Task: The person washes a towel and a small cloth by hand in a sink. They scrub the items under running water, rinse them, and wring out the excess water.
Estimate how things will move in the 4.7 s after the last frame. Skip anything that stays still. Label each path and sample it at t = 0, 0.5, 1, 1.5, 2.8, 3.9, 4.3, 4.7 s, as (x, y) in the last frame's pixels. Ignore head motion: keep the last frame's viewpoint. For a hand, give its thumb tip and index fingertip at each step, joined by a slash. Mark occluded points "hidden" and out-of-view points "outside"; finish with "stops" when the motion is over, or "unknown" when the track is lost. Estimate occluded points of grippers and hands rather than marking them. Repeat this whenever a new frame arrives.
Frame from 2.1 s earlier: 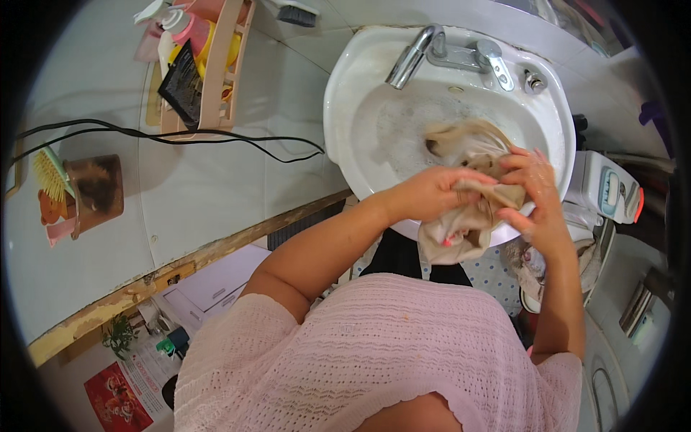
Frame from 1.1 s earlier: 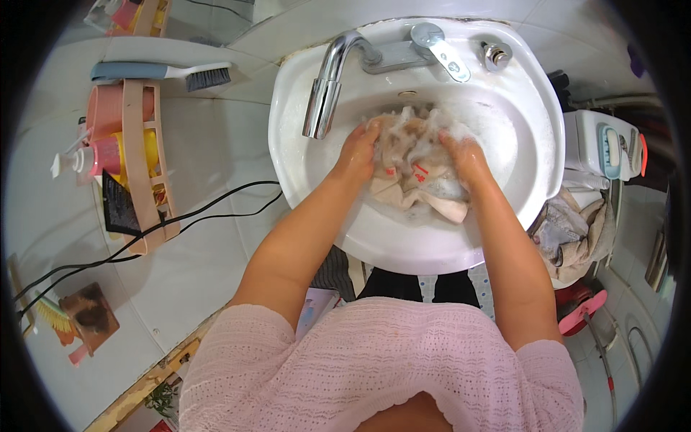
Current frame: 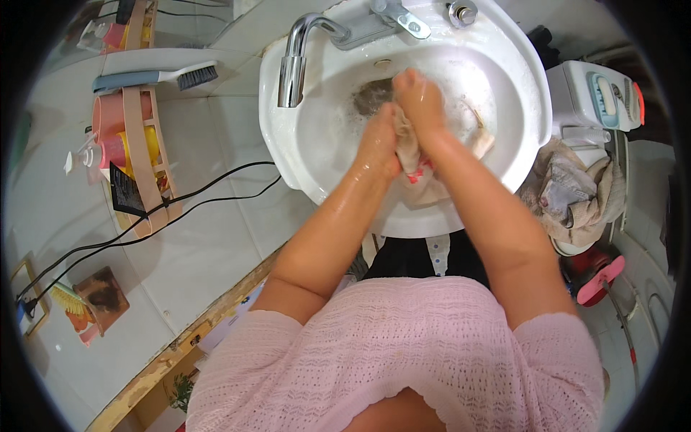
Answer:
beige cloth tote bag with red print: (421, 162) (427, 132) (393, 138) (402, 130) (412, 116) (413, 115) (400, 117) (420, 118)
left hand: (386, 98)/(405, 98) (371, 101)/(389, 98) (328, 97)/(371, 104) (373, 107)/(365, 97) (368, 97)/(385, 96) (366, 87)/(386, 84) (357, 92)/(363, 93) (413, 116)/(399, 96)
right hand: (393, 96)/(395, 88) (374, 110)/(384, 107) (422, 115)/(421, 103) (430, 101)/(435, 109) (365, 117)/(373, 111) (371, 106)/(383, 108) (436, 68)/(444, 73) (429, 104)/(431, 89)

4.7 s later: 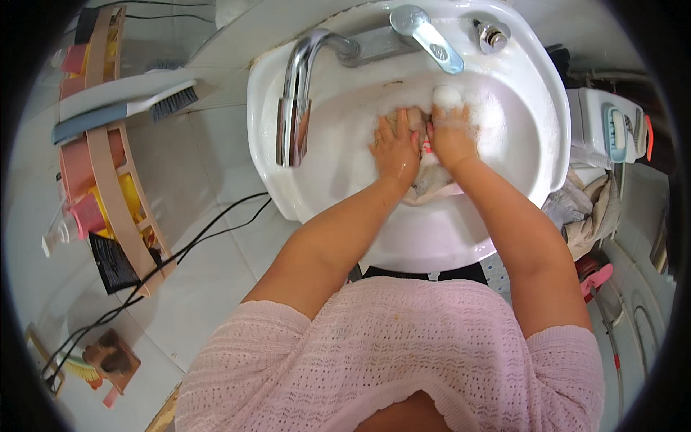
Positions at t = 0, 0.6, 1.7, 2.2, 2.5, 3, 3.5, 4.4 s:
beige cloth tote bag with red print: (429, 160) (433, 152) (411, 168) (359, 200) (359, 200) (359, 200) (359, 200) (376, 177)
chrome faucet lever handle: (430, 40) (430, 40) (430, 40) (428, 35) (415, 29) stops
left hand: (414, 135)/(399, 113) (413, 138)/(399, 104) (399, 135)/(377, 119) (354, 195)/(348, 179) (344, 197)/(338, 200) (345, 201)/(339, 202) (346, 202)/(341, 203) (380, 161)/(370, 135)
right hand: (431, 122)/(434, 105) (441, 88)/(445, 78) (412, 147)/(423, 144) (466, 43)/(444, 60) (422, 75)/(409, 86) (329, 98)/(324, 93) (342, 113)/(331, 110) (441, 30)/(446, 43)

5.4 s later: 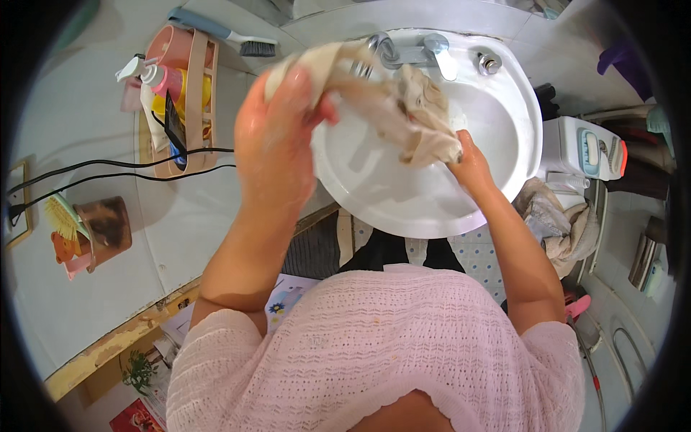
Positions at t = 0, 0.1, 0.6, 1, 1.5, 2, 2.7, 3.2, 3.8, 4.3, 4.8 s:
beige cloth tote bag with red print: (410, 113) (410, 115) (336, 137) (265, 132) (331, 149) (344, 154) (345, 166) (333, 171) (324, 159) (327, 158) (339, 147)
left hand: (324, 59)/(342, 56) (283, 91)/(304, 88) (263, 153)/(273, 152) (278, 157)/(284, 157) (262, 162)/(268, 166) (319, 174)/(315, 175) (360, 172)/(364, 158) (358, 184)/(365, 164) (334, 145)/(333, 128) (343, 143)/(341, 126) (355, 139)/(353, 124)
right hand: (434, 154)/(444, 137) (441, 163)/(448, 142) (461, 65)/(445, 76) (423, 132)/(422, 130) (376, 179)/(363, 167) (380, 187)/(367, 180) (382, 183)/(389, 169) (380, 153)/(382, 143) (387, 119)/(381, 128) (396, 117)/(391, 124) (427, 94)/(426, 82)

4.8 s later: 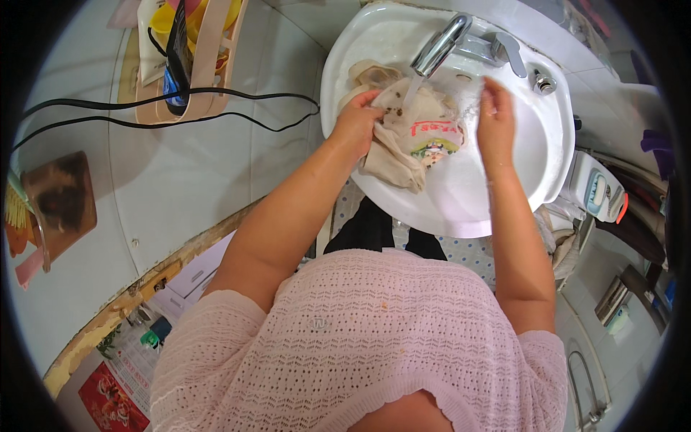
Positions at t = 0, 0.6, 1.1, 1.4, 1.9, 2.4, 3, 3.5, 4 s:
beige cloth tote bag with red print: (410, 130) (412, 126) (475, 175) (515, 184) (507, 194) (441, 153) (420, 145) (439, 161) (475, 146)
left hand: (387, 110)/(387, 93) (451, 159)/(459, 136) (425, 176)/(439, 157) (420, 143)/(431, 139) (426, 224)/(446, 206) (422, 159)/(424, 165) (418, 123)/(430, 136) (444, 162)/(460, 163) (475, 166)/(491, 155)
right hand: (486, 94)/(488, 82) (496, 105)/(507, 85) (544, 190)/(536, 180) (593, 211)/(583, 194) (576, 217)/(572, 199) (499, 169)/(512, 142) (436, 156)/(434, 153) (472, 178)/(447, 181) (492, 121)/(479, 108)

